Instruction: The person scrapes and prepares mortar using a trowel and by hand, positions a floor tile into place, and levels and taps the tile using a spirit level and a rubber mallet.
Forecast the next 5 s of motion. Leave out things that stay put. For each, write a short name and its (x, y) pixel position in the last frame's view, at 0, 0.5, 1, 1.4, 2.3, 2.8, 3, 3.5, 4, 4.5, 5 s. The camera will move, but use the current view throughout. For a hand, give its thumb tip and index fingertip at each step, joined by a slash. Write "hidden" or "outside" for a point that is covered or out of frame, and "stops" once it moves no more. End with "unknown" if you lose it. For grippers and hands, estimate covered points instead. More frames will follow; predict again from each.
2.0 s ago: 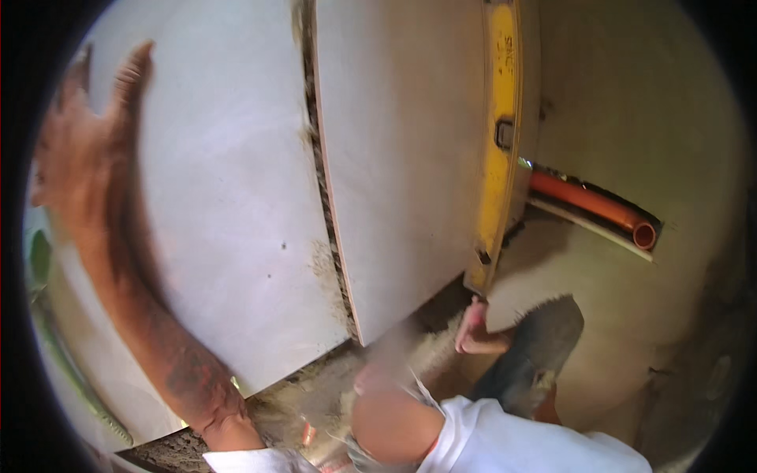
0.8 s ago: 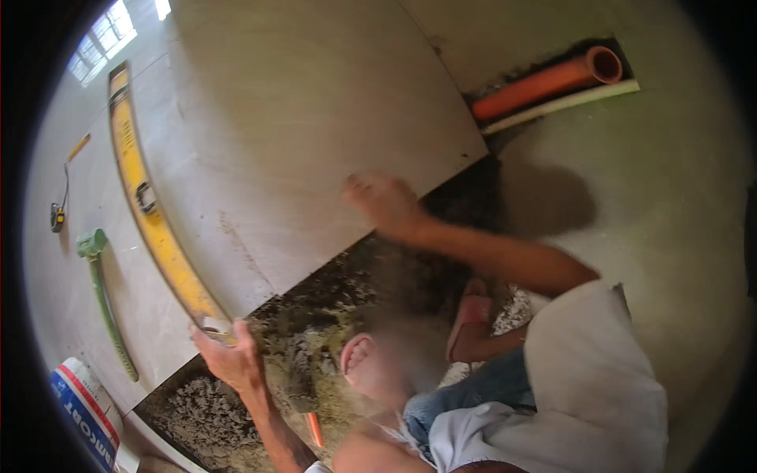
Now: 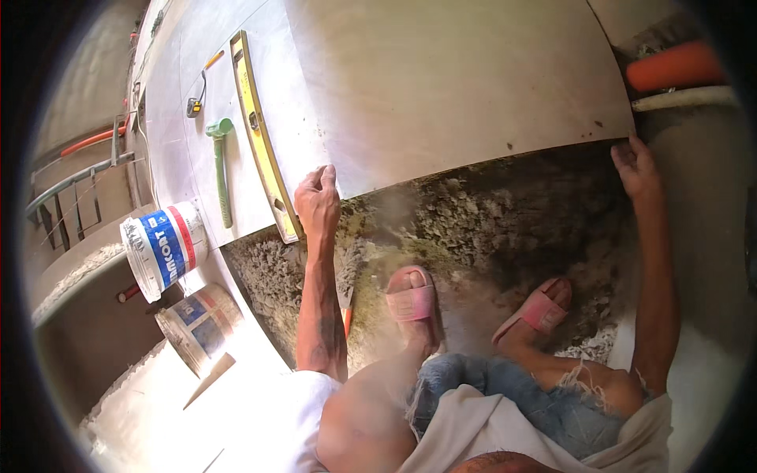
large beige floor tile: (444, 59) (449, 42) (448, 33) (453, 24) (447, 26) (470, 20) (431, 18) (448, 19) (448, 18) (443, 19) (446, 45)
left hand: (331, 166)/(327, 165) (341, 171)/(329, 180) (338, 176)/(335, 186) (337, 179)/(339, 192) (326, 165)/(330, 186) (330, 165)/(337, 187) (321, 168)/(332, 188) (329, 168)/(343, 180) (326, 168)/(342, 178) (324, 170)/(340, 182) (321, 161)/(331, 181)
right hand: (629, 133)/(626, 127) (637, 116)/(625, 111) (648, 127)/(634, 122) (648, 129)/(632, 124) (640, 132)/(641, 136) (637, 147)/(639, 145) (624, 142)/(625, 141) (633, 140)/(632, 138) (632, 142)/(634, 143) (632, 151)/(631, 146) (629, 131)/(629, 131)

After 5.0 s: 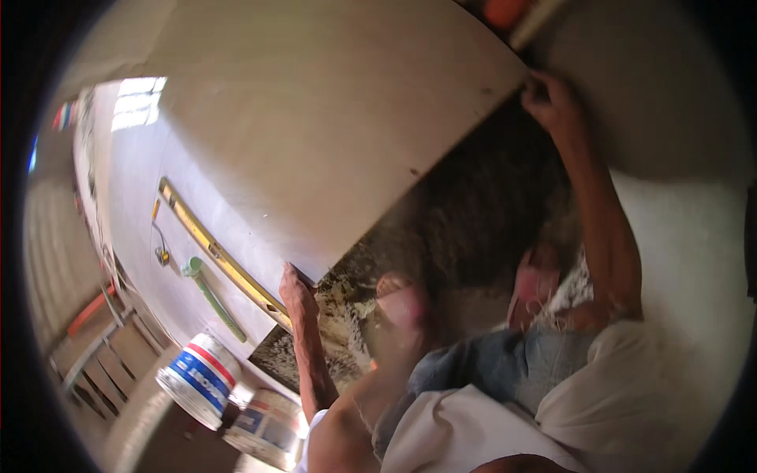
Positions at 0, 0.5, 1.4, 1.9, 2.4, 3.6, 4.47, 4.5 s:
large beige floor tile: (319, 106) (319, 122) (327, 123) (335, 99) (343, 86) (297, 191) (302, 239) (305, 240)
left hand: (278, 267)/(296, 277) (266, 273)/(275, 271) (259, 274)/(266, 271) (253, 275)/(262, 272) (245, 280)/(254, 276) (273, 269)/(291, 278) (387, 352)/(385, 342) (383, 358)/(379, 352)
right hand: (519, 72)/(520, 71) (523, 62)/(530, 66) (528, 105)/(533, 109) (537, 117)/(540, 119) (544, 129)/(545, 130) (447, 114)/(443, 116) (450, 97)/(467, 94) (449, 99)/(467, 97)

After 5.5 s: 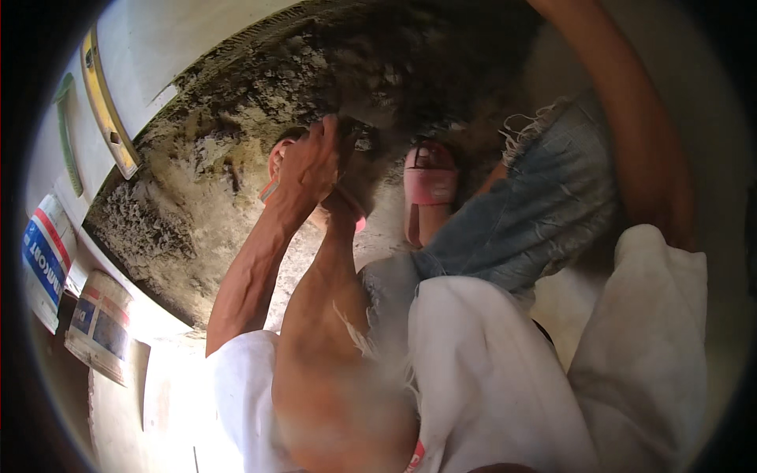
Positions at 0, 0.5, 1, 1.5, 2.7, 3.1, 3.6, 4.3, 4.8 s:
large beige floor tile: (195, 21) (159, 70) (143, 88) hidden (174, 56) (159, 68) (160, 63) (144, 76) outside
trowel with orange handle: (337, 136) (354, 146) (372, 158) (352, 135) (233, 119) (210, 173) (352, 96) (424, 104) (241, 205)
left hand: (330, 152)/(328, 117) (420, 87)/(417, 73) (435, 76)/(419, 80) (370, 149)/(349, 145) (255, 116)/(246, 108) (209, 154)/(228, 162) (336, 42)/(368, 61) (427, 67)/(427, 53) (240, 210)/(258, 235)

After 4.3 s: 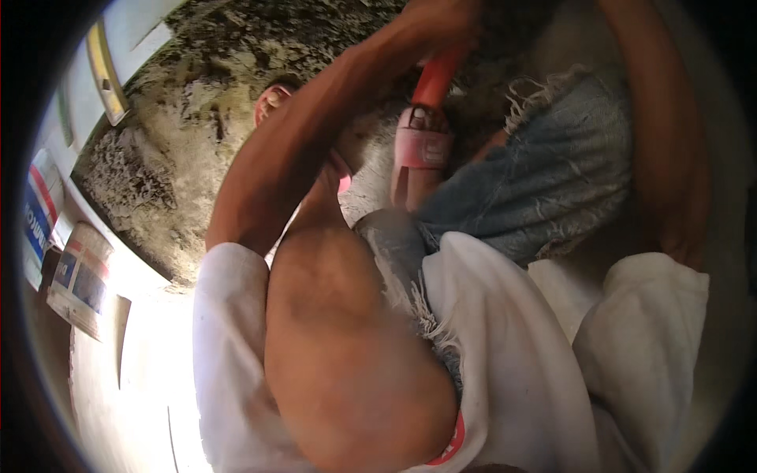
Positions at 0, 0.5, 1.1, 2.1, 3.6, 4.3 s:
large beige floor tile: (151, 12) outside hidden hidden outside hidden
trowel with orange handle: (440, 69) (222, 142) (138, 188) stops
left hand: (449, 34)/(452, 20) (230, 152)/(245, 180) (214, 191)/(200, 203) outside (163, 2)/(157, 12) (223, 181)/(211, 183)

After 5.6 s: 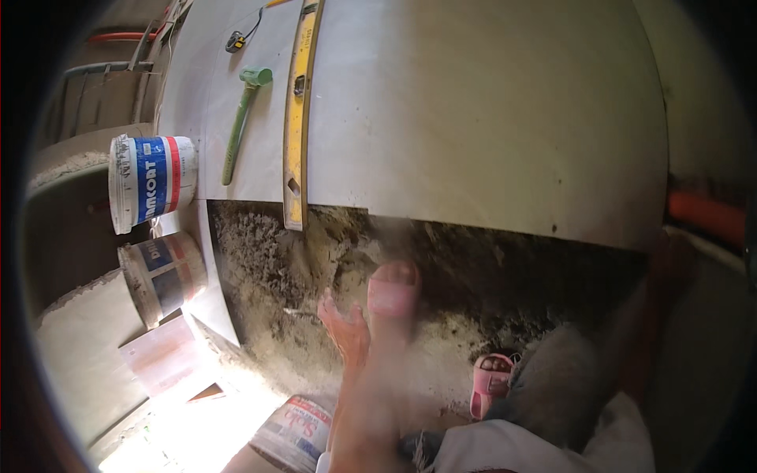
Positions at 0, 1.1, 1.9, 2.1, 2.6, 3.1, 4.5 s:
green rubber mallet: (241, 116) (241, 116) (241, 116) (241, 116) (241, 116) (240, 115) (560, 221)
left hand: (354, 303)/(325, 287) (326, 299)/(300, 284) (333, 317)/(308, 304) (329, 315)/(305, 305) (252, 229)/(230, 226) (248, 152)/(224, 154) (501, 253)/(488, 230)
right hand: (665, 229)/(673, 236) (641, 211)/(663, 206) (636, 205)/(653, 200) (632, 213)/(645, 201) (636, 214)/(646, 196) (633, 212)/(650, 198) (500, 211)/(492, 231)

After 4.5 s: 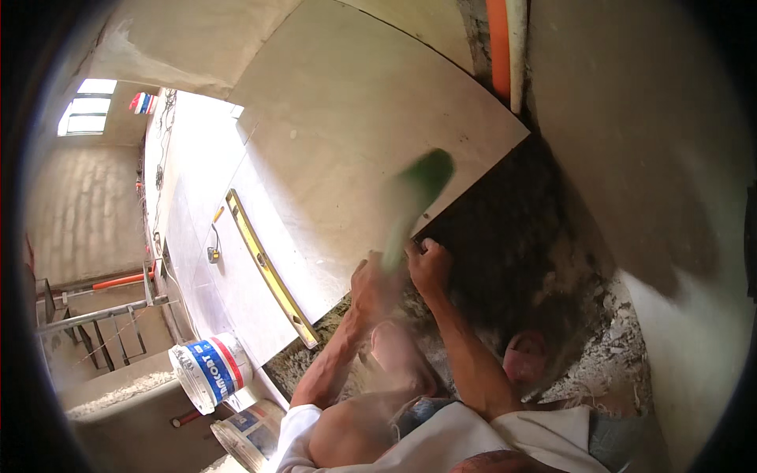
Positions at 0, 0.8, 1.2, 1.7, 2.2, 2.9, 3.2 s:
green rubber mallet: (408, 213) (361, 270) (375, 190) (472, 178) (468, 180) (498, 189) (478, 170)
left hand: (400, 263)/(386, 257) (367, 319)/(358, 318) (380, 247)/(370, 244) (446, 220)/(430, 213) (441, 223)/(430, 210) (454, 225)/(440, 217) (446, 214)/(430, 213)
right hand: (404, 238)/(418, 253) (414, 232)/(436, 249) (435, 222)/(446, 193) (445, 224)/(445, 199) (441, 237)/(445, 214) (443, 223)/(450, 198) (449, 233)/(456, 212)

